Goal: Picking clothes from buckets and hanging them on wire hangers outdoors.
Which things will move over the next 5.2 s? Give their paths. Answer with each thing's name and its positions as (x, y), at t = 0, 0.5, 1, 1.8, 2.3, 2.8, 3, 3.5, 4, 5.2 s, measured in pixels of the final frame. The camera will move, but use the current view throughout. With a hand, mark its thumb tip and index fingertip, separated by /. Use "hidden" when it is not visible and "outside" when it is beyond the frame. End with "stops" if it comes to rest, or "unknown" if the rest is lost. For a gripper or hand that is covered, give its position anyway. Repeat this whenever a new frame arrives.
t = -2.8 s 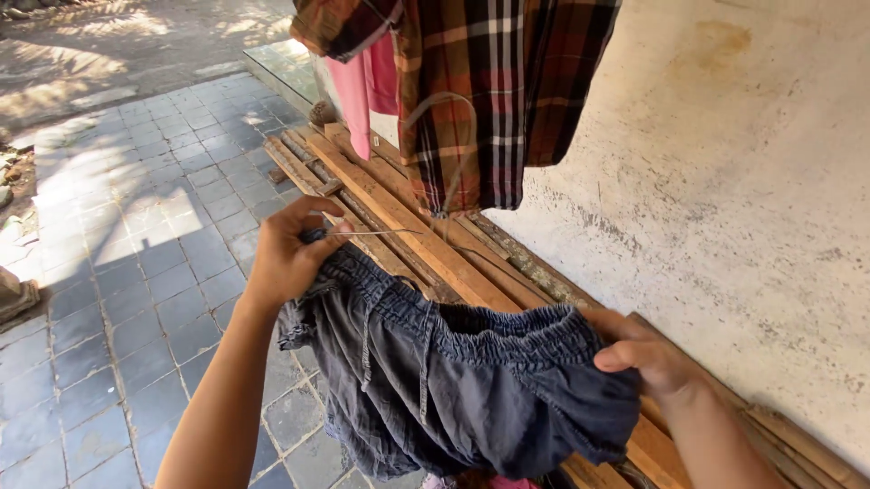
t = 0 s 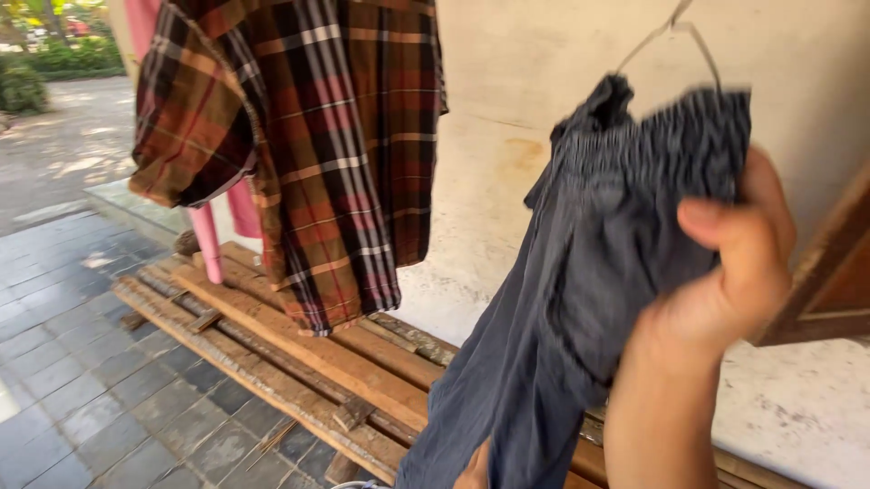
dark blue-grey drawstring trousers: (585, 299) (641, 225) (664, 317) (612, 385) (544, 450) outside stops

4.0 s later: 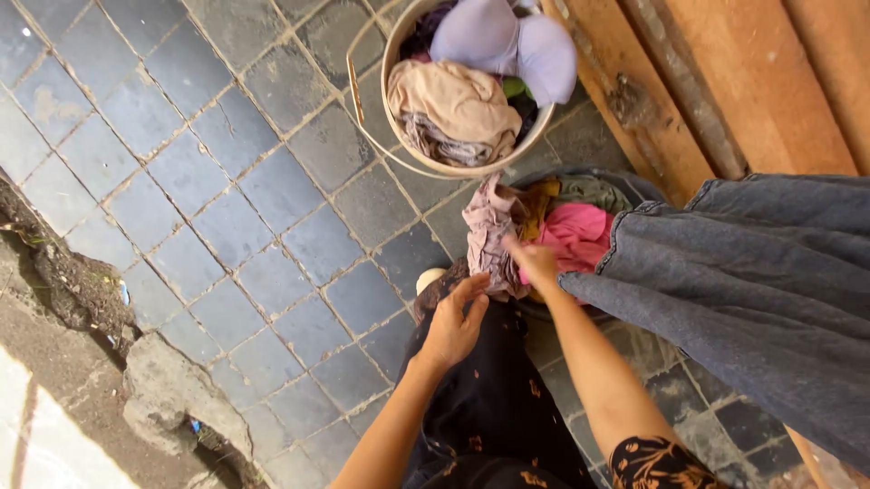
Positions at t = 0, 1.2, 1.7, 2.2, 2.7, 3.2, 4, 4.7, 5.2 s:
pink shirt with lettering: (575, 236) (575, 236) (546, 224) (471, 227) (405, 216) (384, 170) (350, 132) (338, 191) outside
dusty mauve shorts: (493, 238) (410, 331) (365, 366) (190, 445) outside hidden hidden hidden hidden
black plastic bucket: (578, 238) (578, 238) (523, 236) (439, 256) (358, 240) stops
left hand: (484, 297)/(486, 276) (473, 301)/(480, 299) (455, 350)/(450, 326) (373, 371)/(364, 347) (257, 400)/(252, 379) (123, 474)/(132, 408) outside unknown
right hand: (506, 241)/(521, 265) (479, 328)/(482, 331) (496, 254)/(502, 271) (406, 254)/(407, 284) (360, 260)/(369, 265) (259, 240)/(246, 246) unknown

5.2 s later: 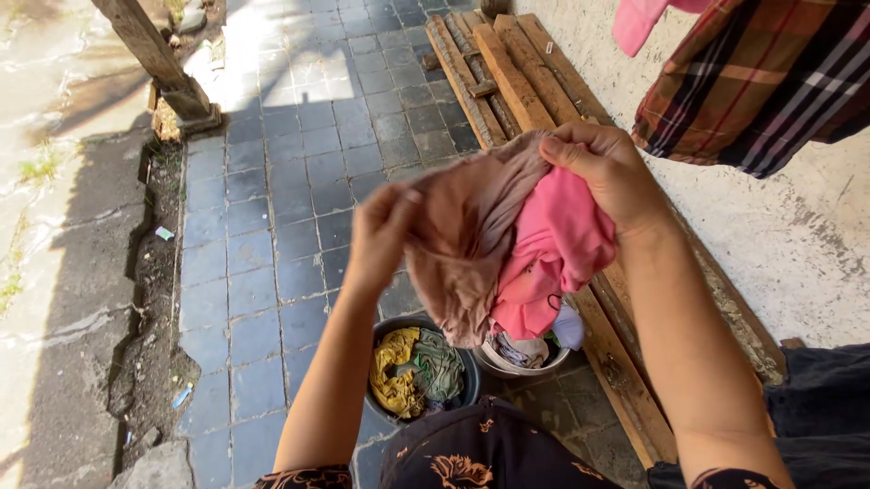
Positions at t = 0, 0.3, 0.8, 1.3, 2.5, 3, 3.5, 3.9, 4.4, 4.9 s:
pink shirt with lettering: (551, 251) (567, 241) (507, 189) (499, 238) (499, 246) (540, 264) (613, 239) (690, 248) (763, 255) (712, 230)
dusty mauve shorts: (462, 238) (409, 270) (443, 321) (491, 337) (470, 344) stops
left hand: (415, 198)/(423, 197) (376, 117)/(388, 125) (527, 239)/(508, 179) (469, 205)/(485, 181) (393, 170)/(427, 168) (501, 185)/(514, 161) (558, 182)/(553, 152) (678, 184)/(696, 197) (800, 170)/(809, 184) (732, 137)/(702, 165)
right hand: (550, 148)/(546, 148) (584, 132)/(582, 128) (556, 88)/(534, 53) (545, 219)/(563, 164) (568, 170)/(567, 179) (586, 215)/(581, 215) (771, 155)/(733, 164) outside/(867, 149) unknown

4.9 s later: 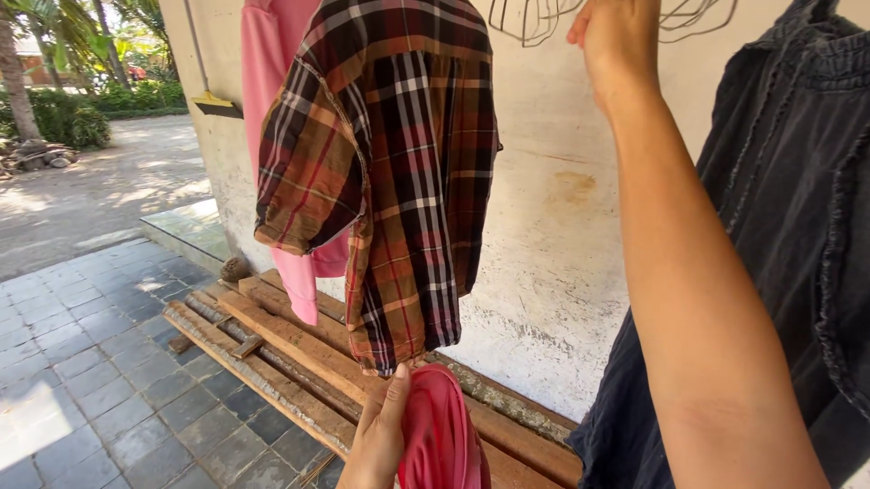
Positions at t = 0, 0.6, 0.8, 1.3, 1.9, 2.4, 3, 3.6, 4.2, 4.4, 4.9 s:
pink shirt with lettering: (438, 432) (372, 474) outside outside outside outside outside outside outside outside outside
wire hanger: (598, 14) (489, 288) (472, 336) (495, 453) (405, 429) (323, 407) outside (317, 445) (255, 476) outside (297, 431)
left hand: (397, 366)/(403, 383) (365, 385)/(374, 377) (337, 388)/(350, 384) (266, 417)/(270, 394) outside/(256, 484) outside outside outside outside outside outside
right hand: outside/(589, 34) (493, 323)/(504, 295) (484, 379)/(484, 347) (466, 466)/(443, 446) (330, 455)/(318, 464) (324, 473)/(338, 473) (361, 488)/outside (342, 474)/(342, 472) (462, 401)/(477, 435) (448, 400)/(453, 423) (427, 431)/(424, 439)

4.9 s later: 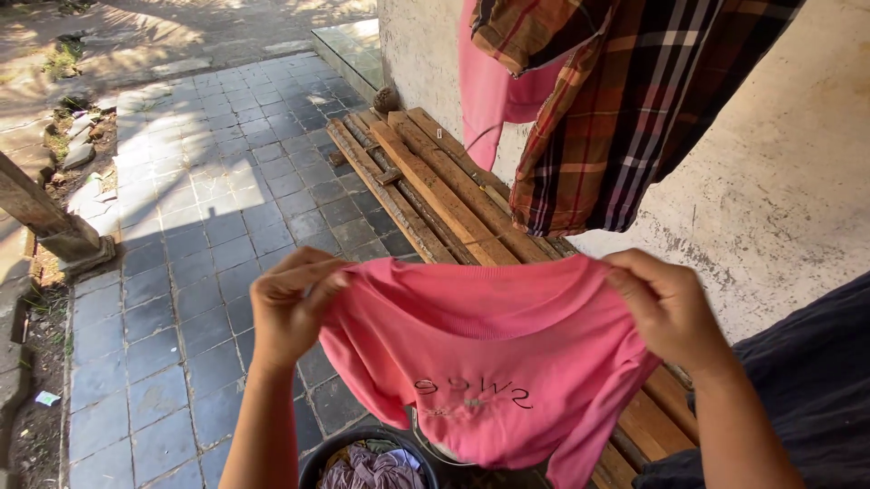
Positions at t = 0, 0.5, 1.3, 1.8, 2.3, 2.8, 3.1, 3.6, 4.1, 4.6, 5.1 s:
pink shirt with lettering: (476, 360) (503, 353) (520, 347) (831, 331) outside outside (799, 435) stops
wire hanger: (489, 238) (519, 250) (546, 213) outside hidden hidden hidden hidden hidden hidden hidden
dusty mauve shorts: (371, 470) (371, 470) (371, 470) (371, 470) (371, 470) (371, 470) (371, 470) (371, 470) (371, 470) outside (300, 454)
left hand: (348, 275)/(348, 267) (413, 266)/(397, 270) (478, 223)/(471, 205) (793, 368)/(790, 309) outside outside/(869, 308) (750, 380)/(737, 300) (468, 434)/(453, 399) outside outside outside
right hand: (608, 281)/(598, 287) (645, 282)/(637, 286) (702, 377)/(684, 339) outside unknown

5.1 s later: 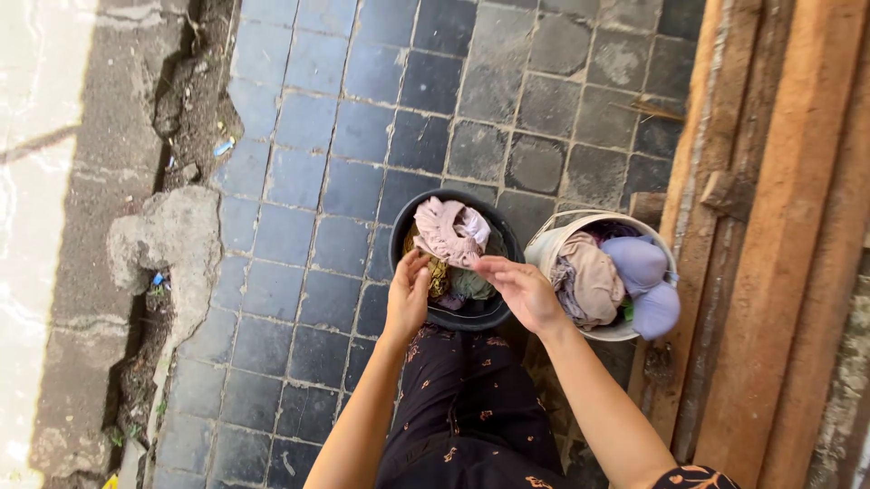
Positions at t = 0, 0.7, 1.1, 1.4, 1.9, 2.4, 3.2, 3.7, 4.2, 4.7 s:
dusty mauve shorts: (450, 231) outside outside hidden hidden outside hidden hidden hidden hidden
left hand: (425, 269)/(416, 249) outside outside unknown
right hand: (501, 275)/(481, 268) outside unknown

